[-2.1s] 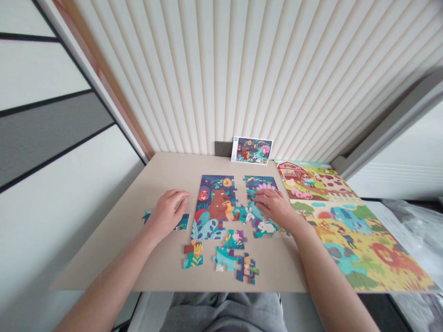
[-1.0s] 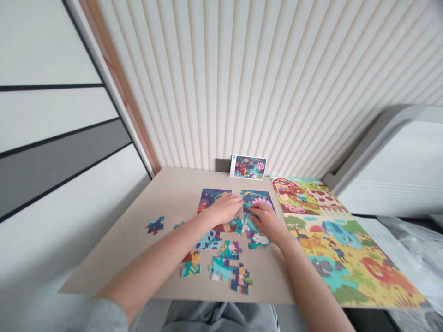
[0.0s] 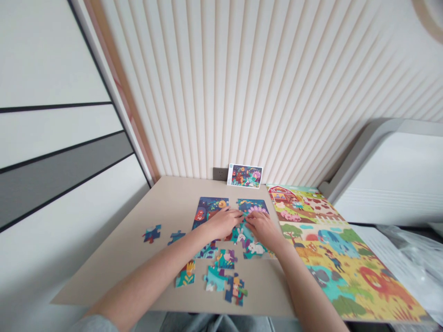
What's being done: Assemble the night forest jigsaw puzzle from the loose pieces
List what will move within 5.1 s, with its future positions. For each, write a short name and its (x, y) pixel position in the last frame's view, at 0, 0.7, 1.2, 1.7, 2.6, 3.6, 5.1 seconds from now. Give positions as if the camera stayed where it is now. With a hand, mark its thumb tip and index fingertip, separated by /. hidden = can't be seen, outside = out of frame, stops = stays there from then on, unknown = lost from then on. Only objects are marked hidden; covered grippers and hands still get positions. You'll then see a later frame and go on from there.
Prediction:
navy and teal edge puzzle piece: (176, 238) (176, 238) (176, 238) (176, 238) (176, 238) (176, 238) (241, 202)
left hand: (234, 225)/(246, 221) (182, 213)/(198, 206) (147, 238)/(150, 223) (153, 243)/(153, 226) (148, 241)/(150, 225) (148, 236)/(147, 230) (208, 210)/(212, 205)
right hand: (247, 224)/(245, 224) (249, 221)/(244, 216) (253, 215)/(248, 212) (246, 219)/(241, 217) (243, 222)/(238, 220) (242, 223)/(237, 221) (242, 202)/(241, 195)

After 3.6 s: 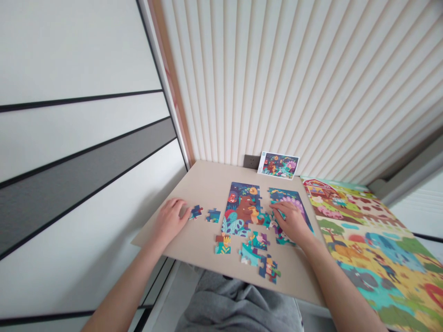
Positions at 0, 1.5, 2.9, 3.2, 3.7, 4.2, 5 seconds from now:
navy and teal edge puzzle piece: (213, 216) (272, 191) (263, 189) (265, 189) (264, 190) (267, 189) (267, 189)
left hand: (190, 209)/(189, 204) (240, 194)/(244, 190) (240, 198)/(241, 191) (240, 198)/(241, 191) (240, 198)/(241, 191) (240, 197)/(241, 191) (264, 198)/(270, 191)
right hand: (275, 211)/(269, 208) (274, 190)/(273, 184) (262, 190)/(260, 189) (261, 189)/(261, 187) (261, 190)/(260, 188) (273, 188)/(268, 186) (271, 193)/(267, 187)

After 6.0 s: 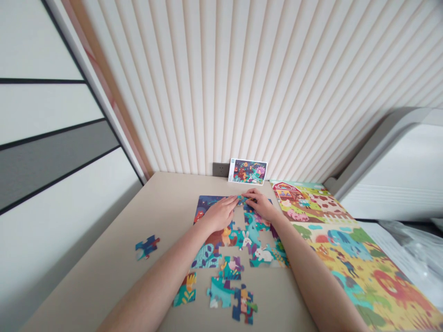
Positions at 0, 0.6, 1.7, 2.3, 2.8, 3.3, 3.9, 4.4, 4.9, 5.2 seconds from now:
left hand: (233, 210)/(242, 200) (232, 211)/(240, 202) (236, 209)/(242, 202) (198, 214)/(203, 204) (201, 218)/(206, 207) (201, 218)/(206, 206) (248, 212)/(251, 201) (247, 214)/(252, 205) (242, 206)/(247, 197) (197, 231)/(204, 212)
right hand: (246, 200)/(241, 195) (248, 200)/(241, 195) (244, 201)/(240, 197) (244, 203)/(242, 199) (252, 209)/(246, 200) (252, 214)/(244, 203) (260, 208)/(256, 198) (258, 210)/(254, 201) (258, 209)/(254, 201) (261, 206)/(261, 199)

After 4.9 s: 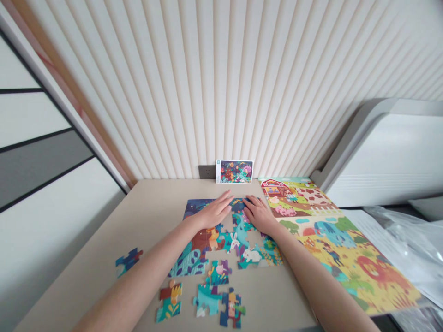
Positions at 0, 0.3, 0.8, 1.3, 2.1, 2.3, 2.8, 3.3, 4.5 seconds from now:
navy puzzle piece with orange figures: (232, 308) (232, 308) (232, 308) (232, 308) (230, 309) (230, 309) (251, 314) hidden (249, 311)
teal, pink and purple puzzle piece: (219, 272) (219, 272) (219, 272) (219, 272) (219, 272) (219, 272) (219, 272) (225, 276) (232, 279)
left hand: (230, 208)/(234, 197) (183, 238)/(190, 217) (169, 254)/(176, 231) (158, 320)/(174, 298) (160, 319)/(169, 287) stops
right hand: (246, 209)/(242, 200) (250, 205)/(250, 198) (256, 209)/(252, 202) (239, 316)/(231, 299) (232, 317)/(221, 293) (230, 323)/(218, 295) (255, 323)/(249, 285) (233, 325)/(220, 296) (259, 275)/(251, 267)

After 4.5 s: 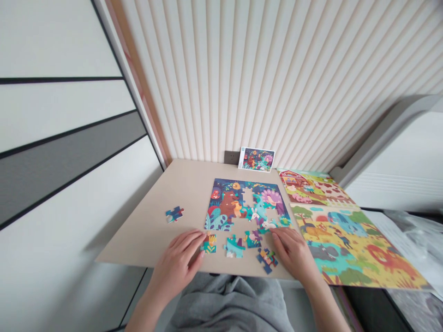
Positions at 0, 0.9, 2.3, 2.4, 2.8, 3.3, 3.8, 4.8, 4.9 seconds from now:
yellow flower puzzle piece: (209, 243) (209, 243) (209, 243) (209, 243) (210, 244) (208, 243) (208, 242) (236, 247) (246, 245)
left hand: (201, 252)/(208, 234) (201, 252)/(208, 235) (201, 253)/(207, 234) (203, 254)/(206, 235) (204, 255)/(206, 235) (203, 254)/(205, 234) (201, 251)/(205, 233) (225, 250)/(236, 241) (236, 250)/(246, 241)
right hand: (276, 238)/(269, 232) (275, 238)/(268, 232) (275, 237)/(268, 232) (275, 237)/(268, 232) (274, 239)/(267, 235) (275, 238)/(268, 234) (268, 258)/(256, 246) (263, 245)/(255, 237) (256, 246)/(248, 237)

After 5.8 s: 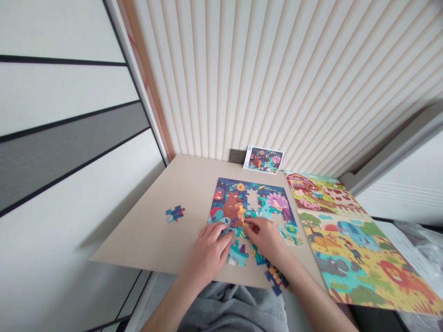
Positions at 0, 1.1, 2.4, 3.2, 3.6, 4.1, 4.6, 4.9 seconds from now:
navy puzzle piece with orange figures: (276, 279) (276, 279) (276, 279) (277, 284) (276, 282) (279, 290) (279, 250) (290, 267)
left hand: (228, 242)/(237, 235) (229, 242)/(238, 234) (230, 242)/(239, 236) (236, 255)/(242, 246) (240, 269)/(246, 252) (218, 247)/(227, 236) (217, 249)/(225, 236) (217, 253)/(227, 241)
right hand: (246, 226)/(243, 223) (244, 237)/(243, 224) (264, 263)/(257, 246) (265, 261)/(258, 248) (278, 286)/(271, 268) (275, 297)/(269, 274) (275, 255)/(275, 238) (285, 273)/(285, 254)

